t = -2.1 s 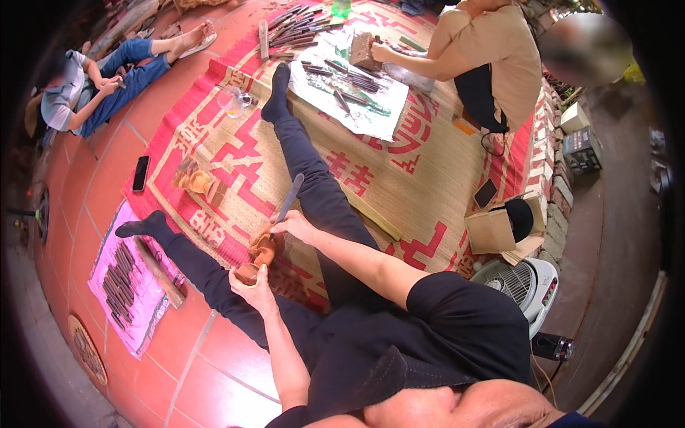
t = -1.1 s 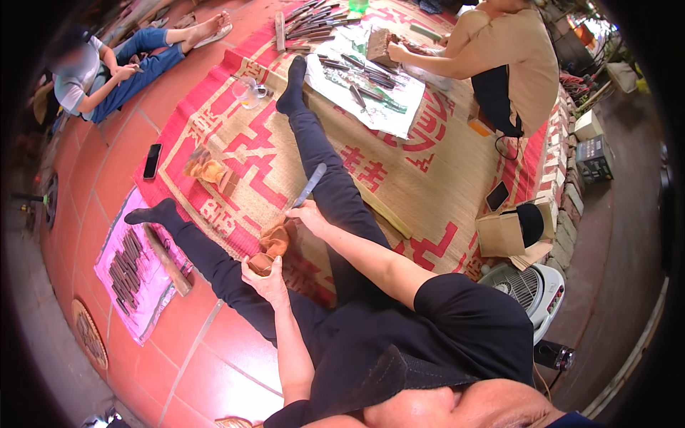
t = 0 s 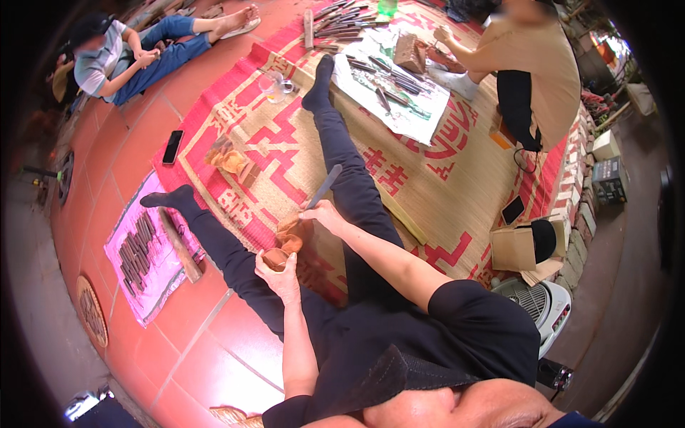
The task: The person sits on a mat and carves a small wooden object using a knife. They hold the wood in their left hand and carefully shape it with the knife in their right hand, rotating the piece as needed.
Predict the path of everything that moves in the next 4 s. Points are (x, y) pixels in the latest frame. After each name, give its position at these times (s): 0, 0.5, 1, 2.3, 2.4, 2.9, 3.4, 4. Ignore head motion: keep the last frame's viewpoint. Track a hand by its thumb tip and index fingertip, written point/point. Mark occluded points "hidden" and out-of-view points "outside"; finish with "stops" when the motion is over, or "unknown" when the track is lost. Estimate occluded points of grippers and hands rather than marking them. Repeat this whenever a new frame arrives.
small carved wooden figurine: (287, 242) (286, 240) (290, 239) (295, 243) (295, 243) (296, 244) (303, 245) (302, 244)
left hand: (293, 255)/(261, 252) (296, 255)/(264, 250) (301, 255)/(269, 248) (309, 260)/(279, 248) unknown

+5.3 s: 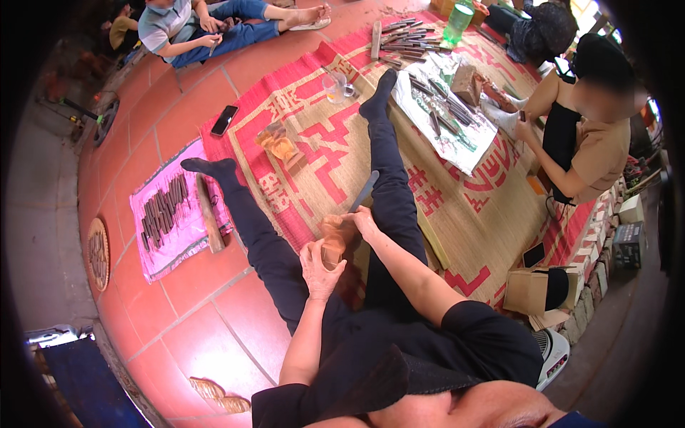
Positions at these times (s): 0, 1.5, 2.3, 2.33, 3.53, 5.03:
left hand: (343, 263)/(322, 241) (335, 260)/(308, 242) stops

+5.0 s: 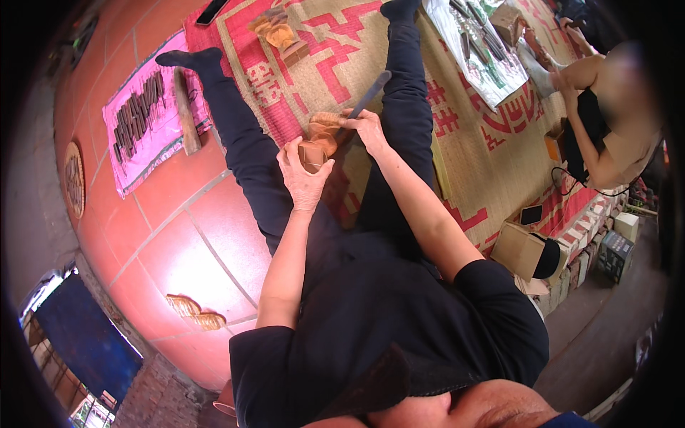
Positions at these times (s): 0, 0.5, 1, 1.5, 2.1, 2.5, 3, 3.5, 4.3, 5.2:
left hand: (330, 163)/(299, 139) (331, 162)/(299, 139) (324, 157)/(290, 138) (336, 152)/(303, 130) (329, 153)/(295, 134) (327, 153)/(291, 135) (326, 152)/(291, 134) (324, 148)/(288, 131) (321, 152)/(285, 135) (324, 152)/(290, 135)

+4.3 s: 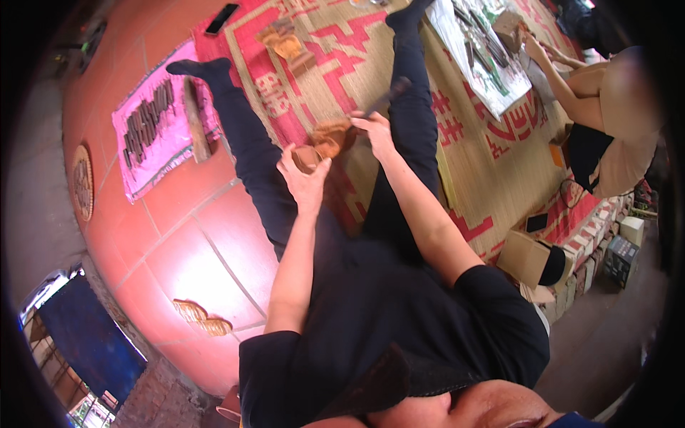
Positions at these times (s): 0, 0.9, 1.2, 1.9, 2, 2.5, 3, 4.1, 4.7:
small carved wooden figurine: (323, 144) (325, 144) (325, 145) (327, 144) (329, 144) (330, 147) stops
left hand: (328, 162)/(292, 145) (331, 162)/(298, 145) (332, 163)/(298, 145) (336, 165)/(304, 145) (337, 166)/(306, 146) (335, 168)/(306, 147) (337, 171)/(308, 147) (342, 172)/(317, 146) (339, 174)/(313, 149)

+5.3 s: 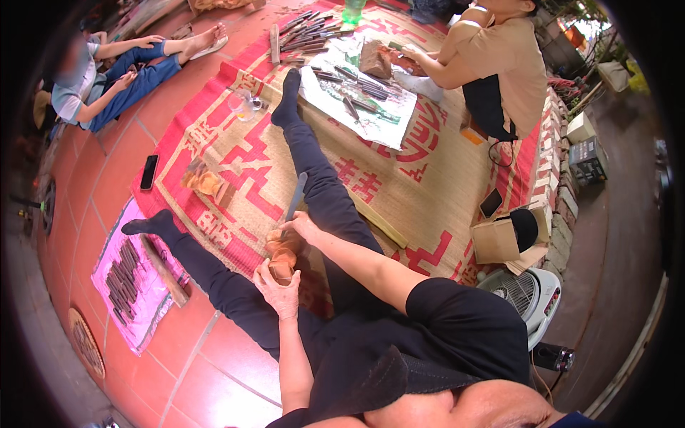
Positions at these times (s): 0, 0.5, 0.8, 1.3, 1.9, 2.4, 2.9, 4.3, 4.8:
left hand: (297, 274)/(267, 261) (296, 274)/(267, 262) (298, 275)/(268, 262) (295, 274)/(264, 262) (291, 275)/(259, 266) (292, 273)/(260, 264) (293, 273)/(259, 264) (285, 268)/(252, 262) (280, 264)/(247, 261)

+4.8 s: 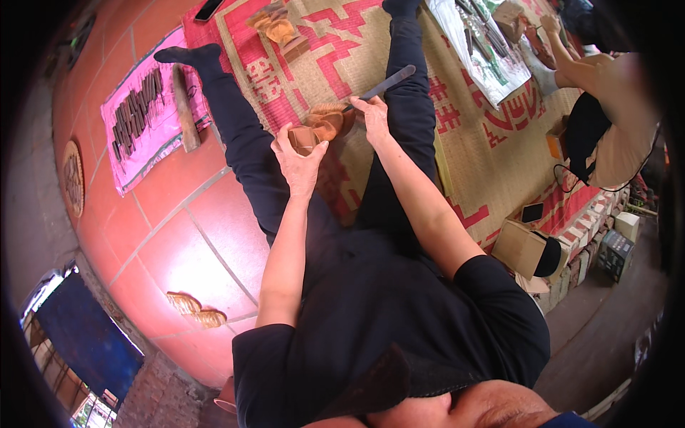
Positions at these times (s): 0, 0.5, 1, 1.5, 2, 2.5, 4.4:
small carved wooden figurine: (319, 128) (318, 118) (305, 116) stops
long flat metal carving knife: (383, 87) (390, 94) (386, 94) (386, 94) (374, 83) (373, 89) (366, 82)
left hand: (325, 144)/(289, 126) (315, 123)/(279, 111) (289, 113)/(262, 112) (289, 112)/(262, 112) (291, 112)/(264, 110) (293, 113)/(265, 112) (287, 114)/(262, 115)
right hand: (352, 99)/(355, 98) (351, 101)/(357, 101) (351, 104)/(357, 105) (350, 105)/(355, 105) (334, 96)/(339, 90) (338, 96)/(341, 93) (331, 92)/(339, 89)

